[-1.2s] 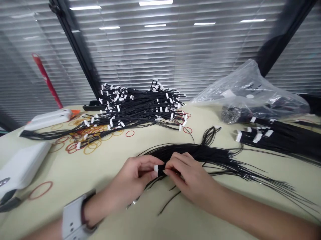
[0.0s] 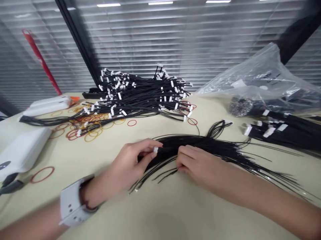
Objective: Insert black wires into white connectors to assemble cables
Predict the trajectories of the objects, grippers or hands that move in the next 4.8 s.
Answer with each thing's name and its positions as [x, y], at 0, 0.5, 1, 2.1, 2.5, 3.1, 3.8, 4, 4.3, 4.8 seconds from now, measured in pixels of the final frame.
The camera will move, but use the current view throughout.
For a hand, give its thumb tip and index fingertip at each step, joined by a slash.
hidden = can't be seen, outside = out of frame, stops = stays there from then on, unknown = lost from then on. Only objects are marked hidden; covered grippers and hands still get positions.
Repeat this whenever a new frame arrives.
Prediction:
white connector with black wires: [156, 151] [148, 144] [150, 144] [152, 147] [153, 147] [156, 154] [157, 152] [158, 154] [159, 155] [159, 157]
single black wire with metal tip: [177, 169] [176, 159] [171, 150] [173, 152] [173, 152] [169, 157] [170, 156] [168, 157] [167, 159] [167, 161]
left hand: [156, 152]/[163, 148] [153, 145]/[154, 136] [155, 146]/[154, 138] [157, 149]/[156, 140] [157, 150]/[157, 141] [162, 155]/[162, 149] [163, 154]/[163, 145] [164, 155]/[164, 147] [164, 156]/[166, 150] [164, 159]/[166, 152]
right hand: [186, 167]/[184, 173] [189, 157]/[179, 161] [177, 150]/[175, 155] [179, 153]/[178, 157] [180, 154]/[178, 157] [177, 156]/[174, 161] [177, 157]/[174, 162] [175, 158]/[174, 162] [174, 158]/[171, 162] [174, 159]/[171, 164]

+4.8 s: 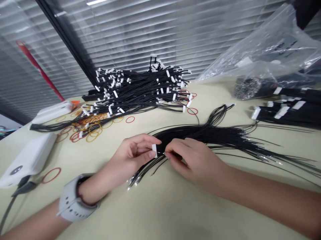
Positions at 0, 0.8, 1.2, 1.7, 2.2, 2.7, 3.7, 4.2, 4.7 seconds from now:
white connector with black wires: [154, 151] [153, 153] [155, 154] [156, 154] [148, 145] [146, 145] [151, 152] [169, 125] [264, 12]
left hand: [159, 152]/[161, 145] [158, 153]/[162, 147] [158, 156]/[165, 150] [162, 155]/[164, 150] [155, 145]/[154, 137] [152, 145]/[151, 137] [157, 152]/[157, 142] [171, 156]/[174, 130] [213, 147]/[202, 122]
right hand: [171, 152]/[169, 157] [168, 153]/[166, 158] [167, 153]/[167, 160] [166, 157]/[165, 161] [176, 149]/[168, 148] [175, 149]/[168, 152] [175, 156]/[167, 159] [174, 133]/[172, 137] [210, 61]/[195, 92]

